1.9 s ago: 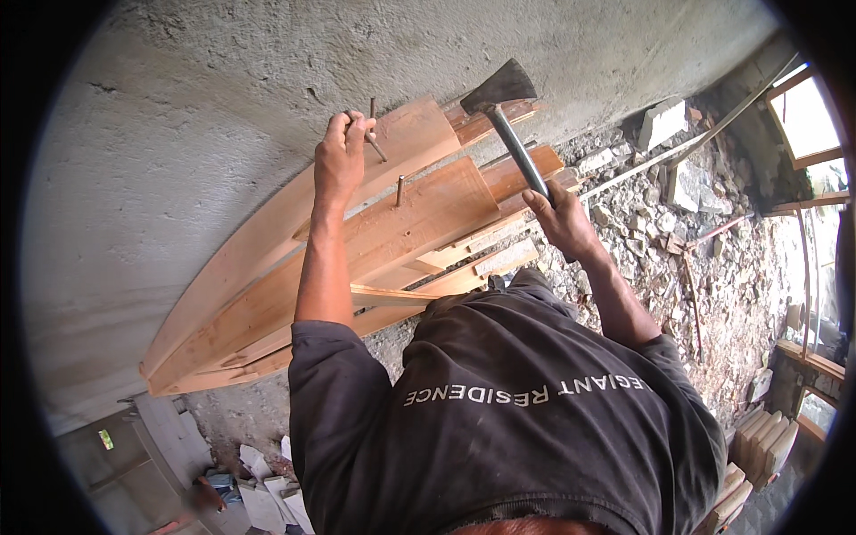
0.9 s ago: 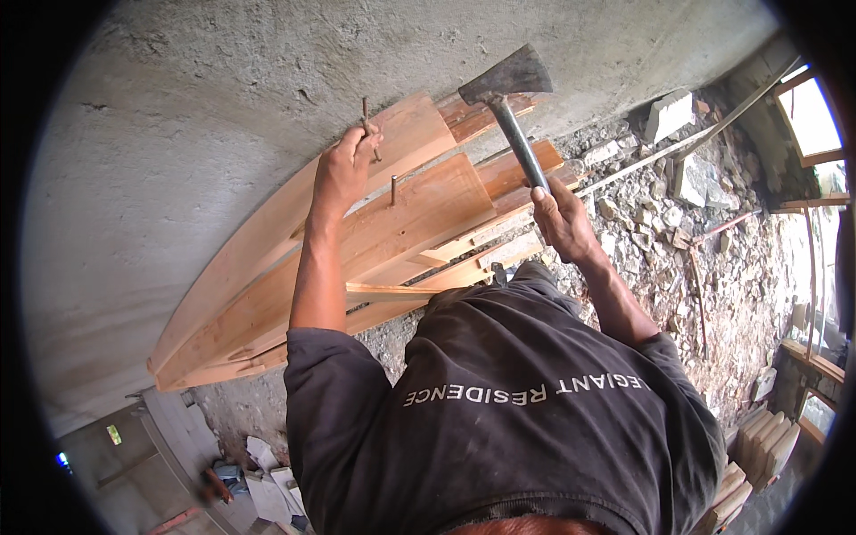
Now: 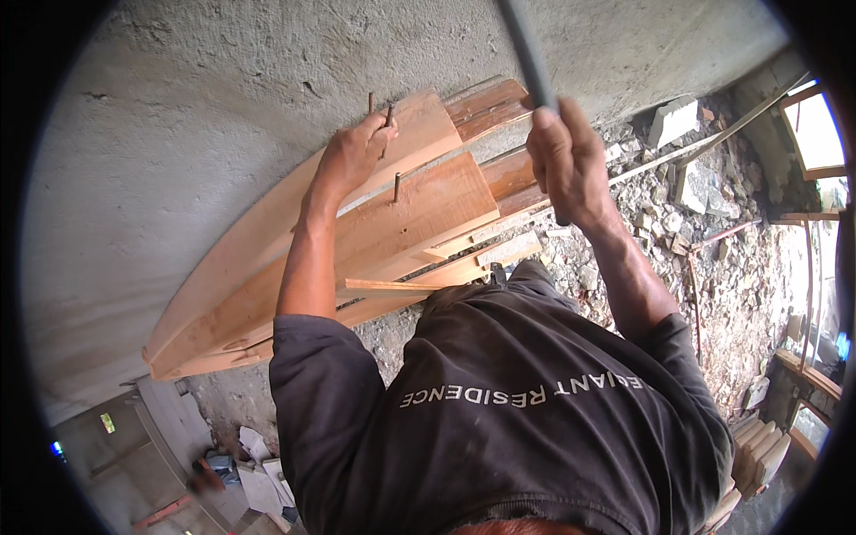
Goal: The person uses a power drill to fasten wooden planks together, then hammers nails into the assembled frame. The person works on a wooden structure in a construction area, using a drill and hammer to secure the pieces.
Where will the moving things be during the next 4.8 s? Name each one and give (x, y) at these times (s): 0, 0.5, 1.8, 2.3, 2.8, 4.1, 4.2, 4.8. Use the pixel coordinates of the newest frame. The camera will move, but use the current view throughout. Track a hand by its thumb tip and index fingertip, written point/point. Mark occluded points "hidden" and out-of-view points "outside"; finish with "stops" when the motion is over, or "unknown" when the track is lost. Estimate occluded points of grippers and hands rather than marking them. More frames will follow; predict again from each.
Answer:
hatchet with metal handle: (515, 29) (449, 66) (470, 82) (448, 122) (451, 110) (442, 104) (448, 97) outside
left hand: (390, 132)/(385, 130) (383, 132)/(381, 131) (242, 239)/(239, 266) (256, 237)/(252, 267) (282, 243)/(270, 246) (280, 239)/(277, 240) (279, 245)/(273, 246) (283, 245)/(262, 246)
right hand: (524, 124)/(516, 127) (501, 138)/(506, 146) (511, 137)/(528, 154) (495, 164)/(511, 171) (501, 143)/(523, 156) (518, 113)/(520, 133) (500, 132)/(516, 151) (563, 46)/(556, 81)

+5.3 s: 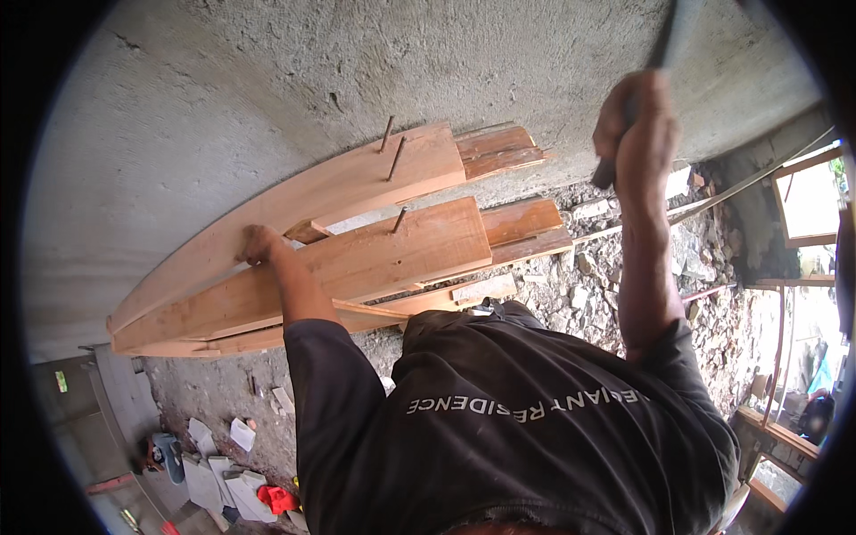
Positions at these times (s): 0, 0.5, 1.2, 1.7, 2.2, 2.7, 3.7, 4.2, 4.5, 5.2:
hatchet with metal handle: (673, 33) (701, 52) (492, 122) (507, 147) (564, 278) (483, 404) (442, 456) (455, 483) (444, 485) (582, 442)
left hand: (261, 239)/(254, 243) (274, 241)/(254, 239) (280, 237)/(264, 237) (274, 234)/(253, 232) (249, 218)/(235, 212) (283, 265)/(278, 242) (282, 233)/(278, 219) (404, 370)/(400, 365) (384, 371)/(377, 365) (615, 323)/(609, 317)
right hand: (622, 95)/(580, 109) (627, 103)/(585, 129) (531, 172)/(532, 192) (525, 220)/(542, 229) (550, 310)/(557, 323) (462, 415)/(462, 424) (429, 458)/(424, 468) (443, 481)/(437, 487) (438, 483)/(431, 490) (572, 449)/(561, 458)

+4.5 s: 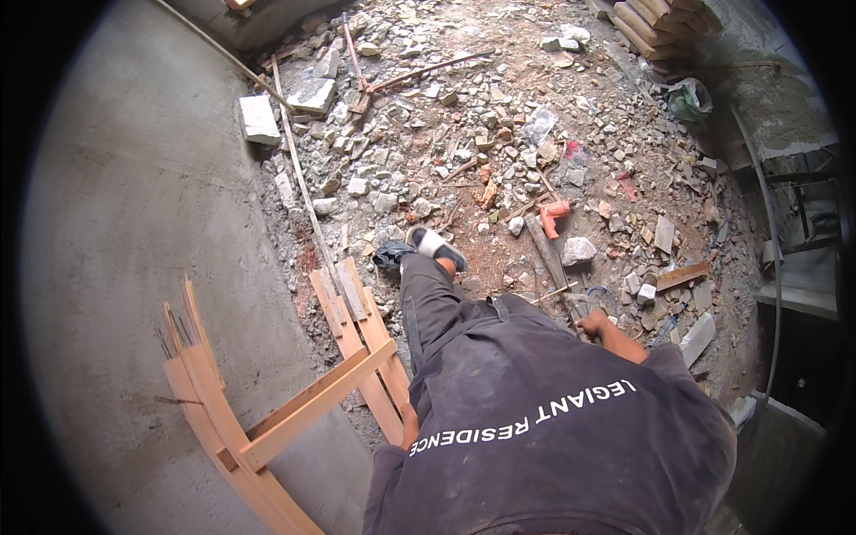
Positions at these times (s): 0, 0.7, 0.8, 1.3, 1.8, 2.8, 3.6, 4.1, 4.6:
hatchet with metal handle: (575, 314) (465, 157) (447, 131) (395, 84) (434, 61) (415, 71) (408, 86) (393, 135) (378, 193)
short metal rod: hidden hidden hidden hidden hidden (308, 83) (389, 260) (264, 403) (201, 421)
left hand: (415, 396)/(415, 401) (320, 167)/(322, 173) (308, 153)/(310, 160) (332, 132)/(334, 143) (352, 113)/(352, 122) (294, 85)/(300, 85) (386, 253)/(394, 257) (258, 395)/(267, 392) (193, 425)/(197, 422)
right hand: (572, 323)/(585, 329) (467, 171)/(486, 181) (447, 143)/(467, 151) (399, 85)/(416, 87) (425, 59)/(435, 51) (418, 70)/(434, 69) (422, 84)/(429, 76) (431, 86)/(441, 79) (397, 193)/(404, 180)

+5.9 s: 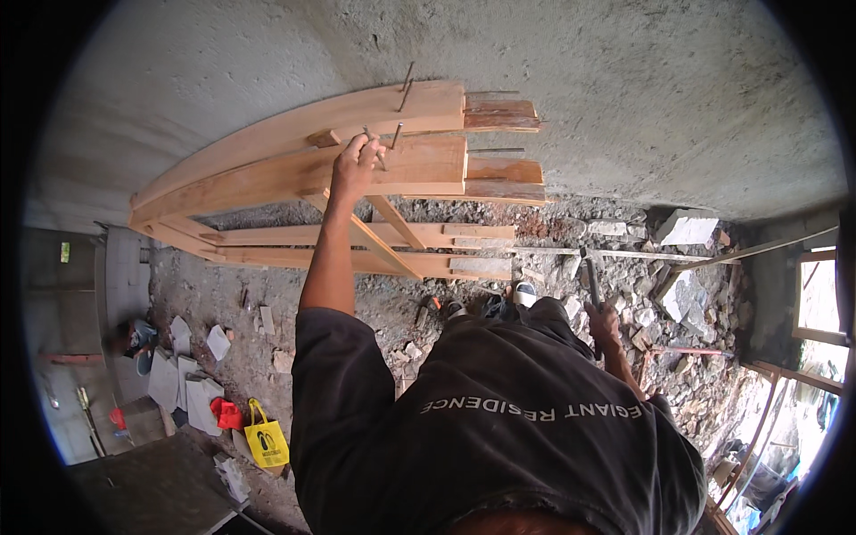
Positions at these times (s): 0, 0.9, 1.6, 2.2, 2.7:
hatchet with metal handle: (591, 277) (475, 121) (478, 125) (480, 128) (575, 96)
short metal rod: (376, 150) (395, 141) stops
left hand: (376, 142)/(377, 140) (396, 149)/(395, 146) (401, 152)/(397, 149) (399, 158)/(400, 152) (299, 178)/(288, 194)
right hand: (588, 303)/(595, 313) (488, 176)/(483, 176) (492, 178)/(492, 171) (481, 186)/(484, 183) (518, 157)/(509, 159)

